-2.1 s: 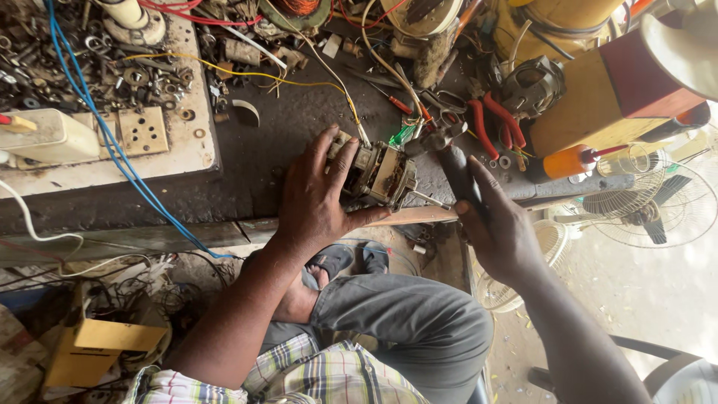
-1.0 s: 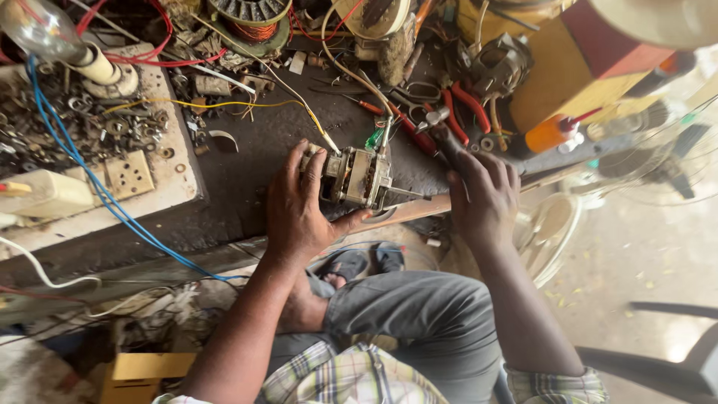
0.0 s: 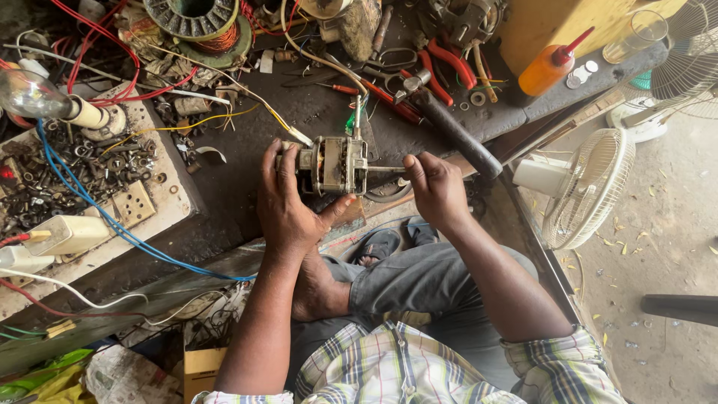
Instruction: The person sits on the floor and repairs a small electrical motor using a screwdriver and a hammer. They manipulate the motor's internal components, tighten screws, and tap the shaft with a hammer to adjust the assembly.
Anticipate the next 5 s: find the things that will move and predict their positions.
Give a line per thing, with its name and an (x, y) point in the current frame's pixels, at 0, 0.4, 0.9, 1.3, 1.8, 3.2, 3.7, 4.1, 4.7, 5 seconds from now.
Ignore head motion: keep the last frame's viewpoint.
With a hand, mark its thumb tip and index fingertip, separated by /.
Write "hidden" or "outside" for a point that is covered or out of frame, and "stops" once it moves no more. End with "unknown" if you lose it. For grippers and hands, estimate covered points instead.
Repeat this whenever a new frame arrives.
ball-peen hammer with dark handle: (449, 126) (441, 116) (457, 116) (408, 235) (391, 215) (459, 140) (466, 141) stops
left hand: (354, 199)/(290, 144) (350, 201)/(297, 147) (346, 201)/(289, 152) (344, 195)/(285, 156) (339, 200)/(288, 153) (327, 200)/(290, 152) stops
right hand: (406, 161)/(415, 173) (436, 146)/(456, 112) (462, 155)/(474, 128) (411, 259)/(416, 228) (388, 235)/(393, 211) (442, 153)/(443, 124) (406, 164)/(406, 161) (411, 156)/(408, 174) (414, 162)/(408, 191) (404, 169)/(404, 189)

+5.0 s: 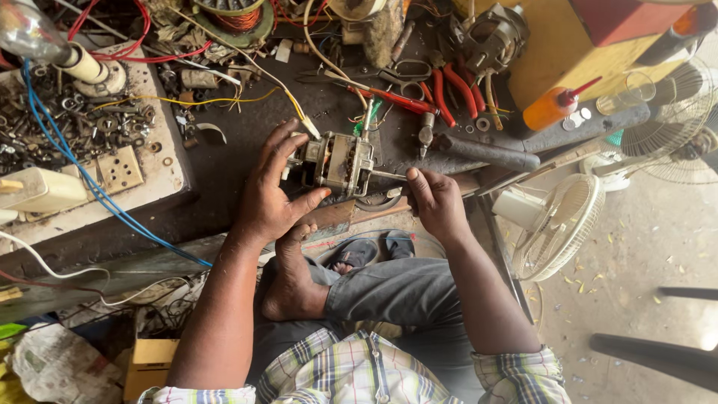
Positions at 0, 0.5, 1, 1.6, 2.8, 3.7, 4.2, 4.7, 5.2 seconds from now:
small electric fan motor: (339, 163) (334, 162) (327, 166) (323, 170) (324, 167) (322, 170) (325, 170) (331, 167) (338, 160)
ball-peen hammer with dark handle: (475, 150) (475, 150) (475, 150) (475, 150) (475, 150) (475, 150) (475, 150) (473, 155) (490, 191)
left hand: (326, 192)/(304, 137) (323, 191)/(299, 135) (329, 195)/(289, 134) (323, 199)/(282, 137) (324, 199)/(283, 134) (326, 202)/(283, 136) (327, 202)/(285, 137) (331, 201)/(291, 137) (341, 194)/(298, 132)
right hand: (409, 172)/(406, 193) (405, 168)/(406, 188) (401, 180)/(397, 200) (395, 183)/(393, 203) (393, 188)/(390, 178) (393, 182)/(402, 198) (391, 189)/(398, 180) (448, 167)/(471, 144) (495, 195)/(484, 179)

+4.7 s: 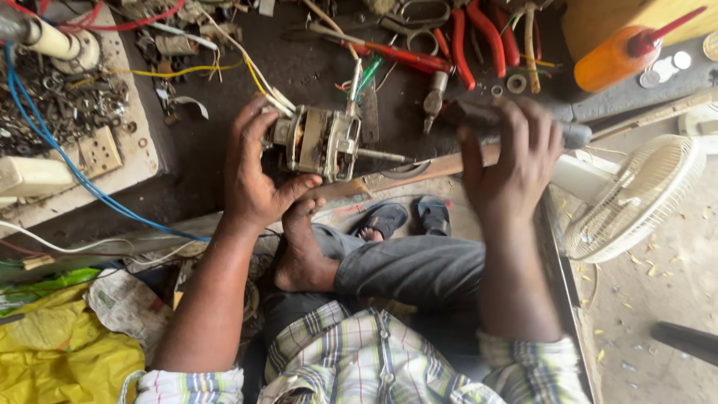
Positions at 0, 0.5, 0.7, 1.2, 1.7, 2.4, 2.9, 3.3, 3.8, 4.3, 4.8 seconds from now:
small electric fan motor: (320, 143) (328, 134) (330, 131) (329, 138) (329, 140) (326, 135) (325, 134) (326, 142) (333, 139) (330, 143) (335, 145)
ball-peen hammer with dark handle: (499, 119) (519, 163) (471, 190) (465, 189) (470, 187) (466, 184) (484, 162) (462, 111) (496, 91) stops
left hand: (321, 181)/(272, 111) (333, 173)/(281, 104) (335, 171)/(283, 102) (334, 174)/(283, 106) (332, 173)/(283, 107) (330, 172)/(280, 105) (328, 173)/(279, 105) (329, 179)/(280, 113) (332, 179)/(280, 111) (331, 184)/(279, 118) (334, 186)/(282, 119)
right hand: (465, 135)/(493, 108) (520, 172)/(511, 149) (491, 193)/(471, 181) (473, 189)/(455, 173) (475, 186)/(456, 169) (471, 185)/(456, 165) (476, 173)/(484, 145) (452, 129)/(454, 88) (407, 158)/(412, 143) (422, 140)/(418, 171) (412, 158)/(415, 159)

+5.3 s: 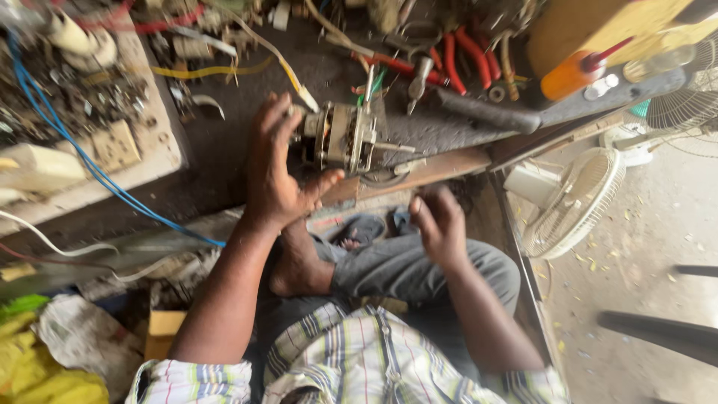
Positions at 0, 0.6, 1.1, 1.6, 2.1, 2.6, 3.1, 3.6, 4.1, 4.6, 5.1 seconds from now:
small electric fan motor: (340, 138) (361, 128) (366, 132) (327, 169) (271, 222) (342, 237) (321, 277) (325, 284) (344, 303) (342, 306) (339, 297)
ball-peen hammer with dark handle: (473, 109) (473, 109) (473, 109) (473, 109) (473, 109) (473, 109) (462, 75) (478, 249) (434, 301) (460, 307) (503, 311)
left hand: (347, 175)/(300, 111) (353, 177)/(377, 94) (359, 139)/(377, 89) unknown
right hand: (415, 206)/(415, 201) (404, 245)/(409, 240) (404, 246)/(408, 241) (405, 253)/(411, 247) (403, 252)/(407, 244) (454, 215)/(454, 197) (460, 97)/(471, 60) (492, 261)/(470, 236) (440, 331)/(435, 295) (456, 343)/(443, 305) (474, 301)/(456, 294)

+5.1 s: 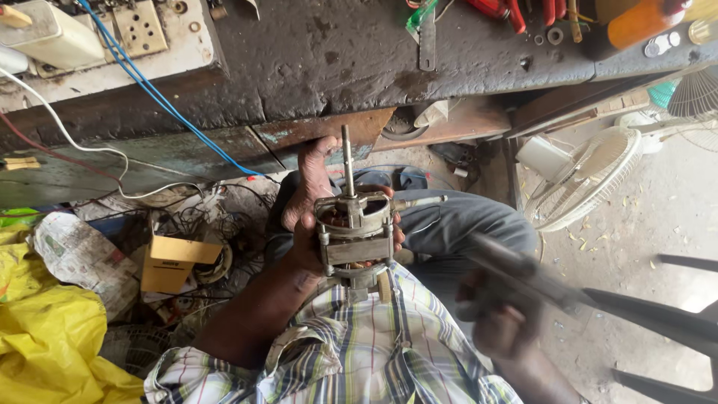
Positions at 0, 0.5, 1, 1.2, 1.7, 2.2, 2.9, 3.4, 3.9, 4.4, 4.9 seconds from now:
small electric fan motor: (357, 244) (347, 220) (354, 117) (373, 92) (384, 87) (382, 81) (370, 84) (370, 86) (370, 84) (373, 83) (376, 87)
ball-peen hammer with dark handle: (507, 290) (487, 167) (513, 48) (522, 65) stops
left hand: (301, 220)/(389, 194) (315, 222)/(347, 143) (372, 172)/(373, 40) (373, 137)/(407, 19) (376, 136)/(417, 17) (382, 136)/(395, 23) (361, 133)/(354, 55) stops
right hand: (484, 275)/(464, 266) (487, 187)/(515, 148) (501, 70)/(535, 21) (455, 117)/(478, 76) (447, 109)/(454, 99) (455, 100)/(452, 107) (459, 95)/(451, 118) (468, 92)/(455, 123) (447, 108)/(453, 103) (460, 99)/(452, 118) (473, 98)/(456, 133)

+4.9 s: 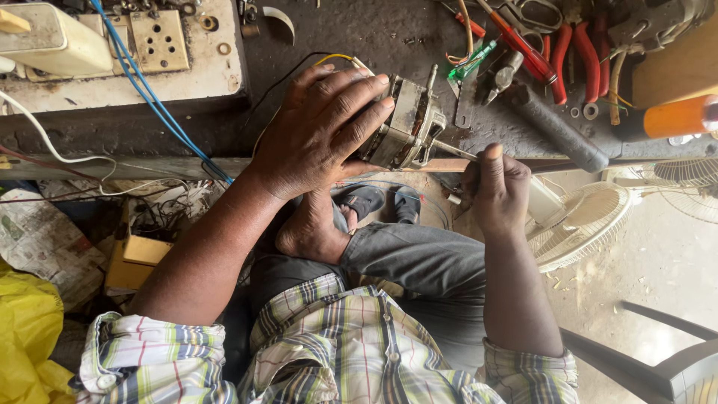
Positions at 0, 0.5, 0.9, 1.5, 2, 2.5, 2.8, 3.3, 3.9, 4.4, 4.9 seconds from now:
small electric fan motor: (401, 123) (401, 122) (400, 122) (397, 121) (397, 124) (396, 124) (392, 122) (386, 122) (387, 117) (380, 124) (388, 132)
left hand: (378, 172)/(391, 101) (372, 173)/(390, 102) (371, 172)/(388, 104) (372, 172)/(385, 102) (370, 173)/(383, 97) (379, 176)/(385, 93) (370, 173)/(384, 89) (366, 172)/(381, 89) (366, 173)/(382, 93) (367, 178)/(368, 96) (384, 177)/(368, 115)
right hand: (492, 149)/(468, 176) (469, 156)/(474, 156) (492, 152)/(465, 177) (467, 159)/(469, 155) (467, 157)/(468, 161) (464, 161)/(467, 154) (479, 149)/(455, 167) (455, 160)/(458, 150) (463, 156)/(452, 169) (459, 148)/(455, 150) (454, 124)/(470, 105)

